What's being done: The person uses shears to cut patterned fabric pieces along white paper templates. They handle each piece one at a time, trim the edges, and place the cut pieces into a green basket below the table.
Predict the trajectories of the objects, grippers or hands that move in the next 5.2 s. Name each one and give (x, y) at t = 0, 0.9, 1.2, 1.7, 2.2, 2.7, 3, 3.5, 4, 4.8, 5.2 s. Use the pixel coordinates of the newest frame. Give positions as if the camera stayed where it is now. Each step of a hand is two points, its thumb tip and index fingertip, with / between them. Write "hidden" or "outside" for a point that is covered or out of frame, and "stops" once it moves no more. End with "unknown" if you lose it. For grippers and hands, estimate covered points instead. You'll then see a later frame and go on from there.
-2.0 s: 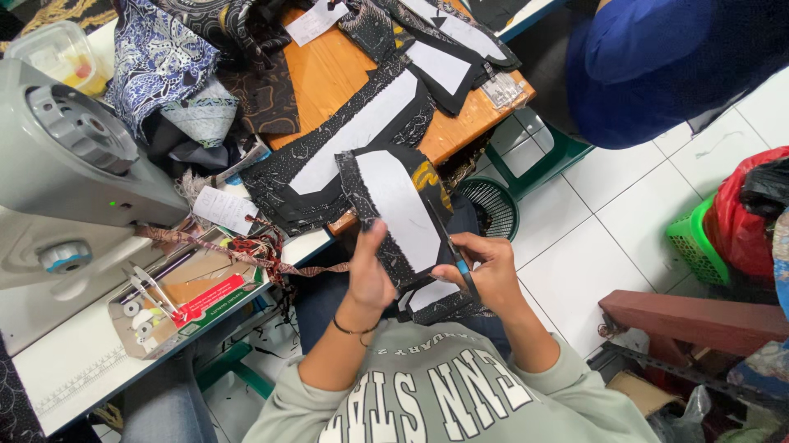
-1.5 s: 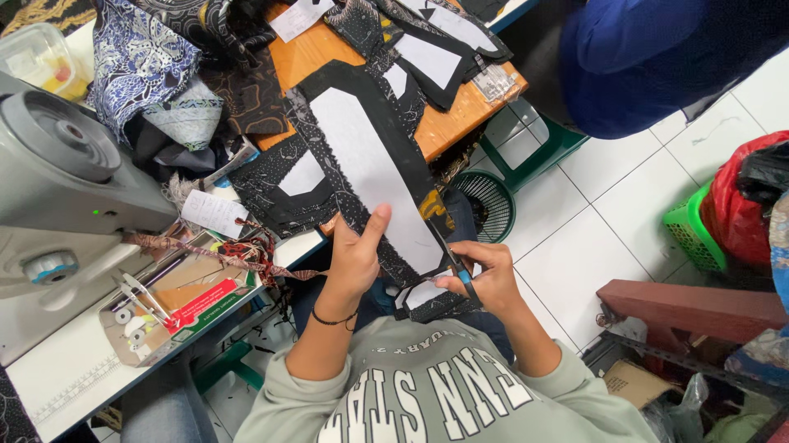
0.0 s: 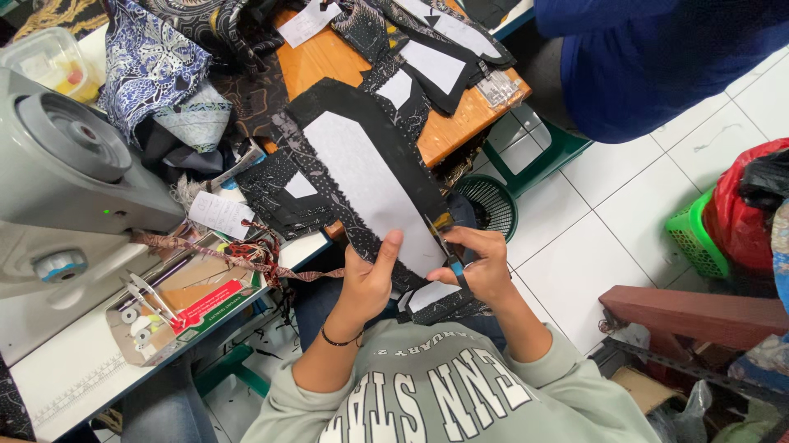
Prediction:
blue-handled shears: (449, 256) (443, 252) (444, 251) (444, 248) (441, 243) (443, 241) (445, 239) (446, 236) (445, 233) stops
black patterned fabric piece with white template: (366, 191) (375, 193) (373, 200) (374, 205) (383, 206) (389, 211) (402, 212) (407, 215) (408, 219) (412, 225) (414, 225)
left hand: (395, 237)/(404, 233) (375, 213)/(380, 197) (378, 220)/(370, 194) (384, 224)/(386, 208) (390, 226)/(399, 217) (386, 212)/(387, 193) (391, 206)/(398, 197) (394, 211)/(399, 198) (401, 217)/(407, 207) (402, 212)/(407, 199) (405, 216)/(411, 209)
right hand: (427, 280)/(443, 240) (421, 276)/(437, 242) (423, 276)/(438, 241) (421, 273)/(434, 237) (418, 268)/(432, 232) (420, 265)/(431, 231) (421, 263)/(437, 231) (422, 261)/(434, 230) (421, 257)/(435, 225) (420, 256)/(433, 225) (420, 253)/(432, 219)

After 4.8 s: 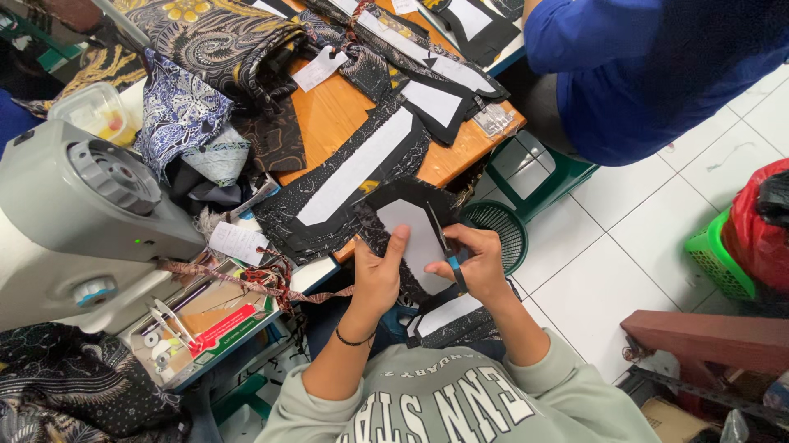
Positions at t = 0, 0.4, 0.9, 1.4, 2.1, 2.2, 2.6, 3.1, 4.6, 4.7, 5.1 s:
left hand: (405, 230)/(409, 219) (408, 234)/(413, 229) (410, 237)/(417, 230) (397, 237)/(408, 232) (402, 240)/(414, 233) (402, 240)/(415, 233) (404, 240)/(417, 234) (405, 240)/(419, 236) (414, 245)/(416, 260) (413, 245)/(419, 259) (410, 244)/(423, 247)
right hand: (423, 272)/(435, 243) (423, 269)/(434, 237) (428, 268)/(438, 237) (438, 281)/(444, 253) (440, 281)/(447, 250) (441, 282)/(448, 251) (442, 281)/(448, 249) (440, 279)/(449, 249) (436, 268)/(456, 246) (435, 268)/(454, 246) (438, 263)/(450, 239)

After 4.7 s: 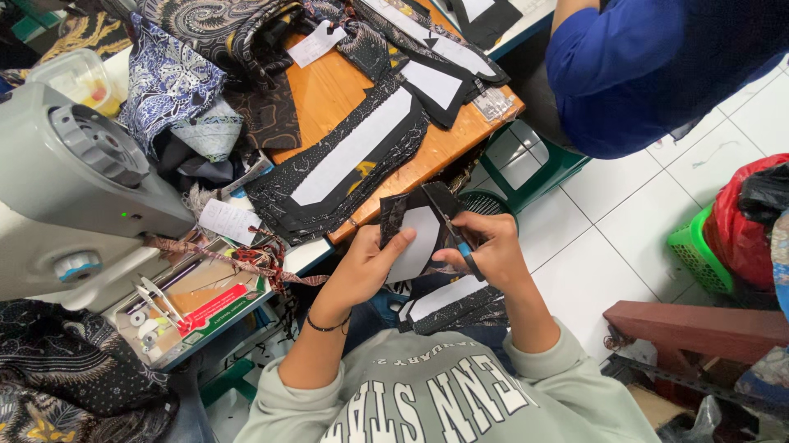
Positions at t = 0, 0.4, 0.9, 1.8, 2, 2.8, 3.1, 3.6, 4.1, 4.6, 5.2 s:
blue-handled shears: (456, 237) (460, 235) (506, 210) (466, 260) (460, 254) (453, 245) (452, 245) (451, 242) (454, 238) (444, 281) (389, 349)
black patterned fabric piece with white template: (412, 244) (409, 245) (463, 264) (390, 208) (387, 215) (375, 230) (372, 231) (369, 233) (376, 241) (374, 180) (465, 301)
left hand: (411, 235)/(416, 249) (409, 233)/(421, 237) (407, 251)/(428, 210) (387, 199)/(394, 172) (391, 212)/(397, 183) (393, 220)/(402, 198) (392, 218)/(407, 205) (392, 222)/(412, 213) (402, 225)/(420, 219) (395, 176)/(405, 177) (425, 316)/(418, 301)
right hand: (433, 258)/(452, 237) (436, 254)/(449, 229) (470, 230)/(480, 208) (443, 284)/(448, 252) (435, 277)/(441, 246) (429, 263)/(438, 242) (428, 263)/(437, 243) (428, 264)/(438, 243) (429, 257)/(439, 232) (418, 302)/(426, 270) (385, 377)/(378, 350)

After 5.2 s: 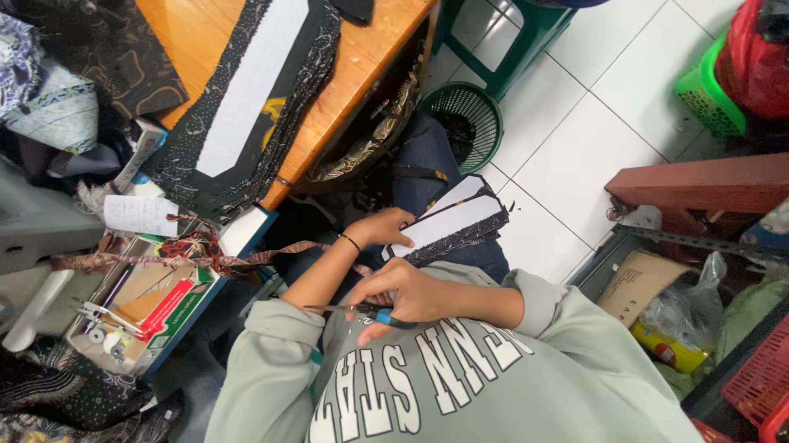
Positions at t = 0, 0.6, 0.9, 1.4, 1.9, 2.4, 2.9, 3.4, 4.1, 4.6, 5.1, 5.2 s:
blue-handled shears: (364, 313) (412, 269) (399, 261) (396, 257) (432, 198) (458, 128) (428, 138) (397, 212) (401, 207) (402, 207) (400, 202) (400, 201)
black patterned fabric piece with white template: (449, 226) (354, 355) stops
black and gold patterned fabric piece with white template: (253, 89) (252, 83) (263, 78) (277, 70) (208, 58) (271, 120) (291, 172) (255, 178) (272, 193) (273, 198) (279, 204) (280, 205)
left hand: (412, 246)/(403, 232) (265, 77)/(240, 47) (279, 83)/(241, 52) (277, 81)/(244, 56) (181, 80)/(204, 32) (246, 196)/(149, 146) (296, 167)/(319, 135) (253, 179)/(286, 137) (269, 187)/(300, 142) (271, 193)/(308, 149) (284, 194)/(323, 157) (283, 193)/(320, 157)
right hand: (364, 344)/(352, 316) (406, 306)/(396, 278) (394, 297)/(388, 271) (390, 290)/(387, 266) (399, 242)/(400, 158) (409, 159)/(420, 118) (384, 168)/(393, 115) (375, 247)/(374, 210) (372, 240)/(383, 203) (375, 238)/(388, 206) (376, 236)/(383, 196) (373, 233)/(385, 196)

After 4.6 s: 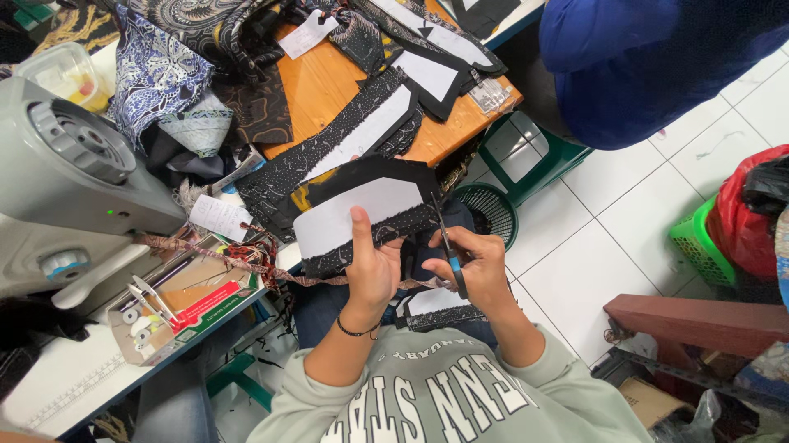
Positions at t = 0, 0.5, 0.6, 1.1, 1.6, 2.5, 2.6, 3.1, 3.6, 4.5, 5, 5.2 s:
blue-handled shears: (449, 250) (448, 245) (448, 245) (451, 238) (451, 233) (469, 248) (468, 248) (467, 247) (466, 244) (460, 236) (461, 233) (502, 201)
black and gold patterned fabric piece with white template: (359, 214) (360, 220) (360, 221) (361, 226) (368, 228) (367, 203) (364, 204) (363, 204) (363, 207) (373, 213) (377, 214) (387, 205)
left hand: (351, 213)/(385, 188) (359, 217)/(394, 197) (358, 217)/(392, 197) (368, 222)/(400, 206) (374, 226)/(398, 207) (384, 204)/(396, 203) (384, 206)/(396, 204) (385, 208)/(397, 205) (389, 211)/(400, 207) (396, 218)/(405, 216) (405, 223)/(416, 219) (416, 215)/(420, 206)
right hand: (422, 269)/(435, 248) (424, 267)/(433, 239) (421, 265)/(435, 239) (423, 261)/(436, 230) (425, 257)/(434, 228) (451, 278)/(453, 243) (449, 276)/(452, 244) (446, 272)/(454, 244) (449, 271)/(455, 243) (437, 258)/(450, 235) (443, 257)/(450, 233) (483, 222)/(473, 198)

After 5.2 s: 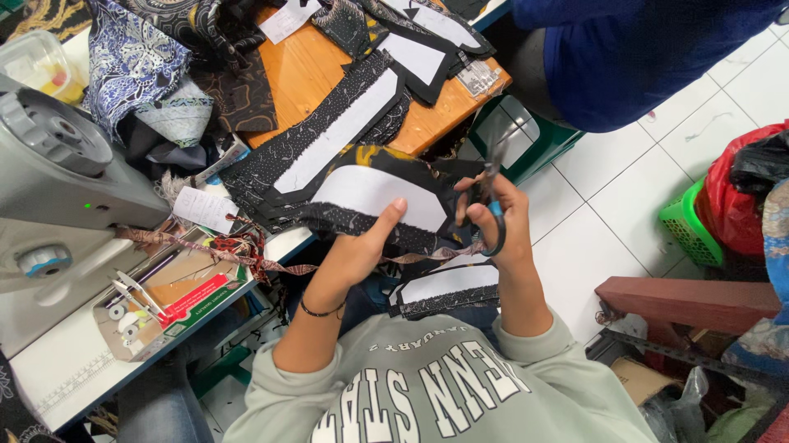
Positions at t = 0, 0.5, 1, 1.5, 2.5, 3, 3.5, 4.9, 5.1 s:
blue-handled shears: (489, 187) (493, 218) (453, 213) (435, 249) (430, 242) (431, 240) (427, 231) stops
black and gold patterned fabric piece with white template: (374, 196) (377, 145) (376, 177) (363, 167) (362, 173) (365, 171) (363, 173) (345, 152) (347, 150)
left hand: (403, 204)/(407, 195) (408, 191)/(401, 172) (372, 192)/(381, 177) (356, 199)/(370, 188) (356, 203)/(372, 202) (360, 203)/(377, 208) (359, 207)/(376, 199) (363, 198)/(371, 184) (363, 198)/(369, 181)
right hand: (470, 209)/(460, 186) (461, 241)/(464, 214) (417, 222)/(431, 199) (419, 275)/(420, 249) (411, 263)/(420, 248) (412, 263)/(418, 244) (404, 251)/(414, 228) (405, 257)/(419, 224) (404, 252)/(411, 224)

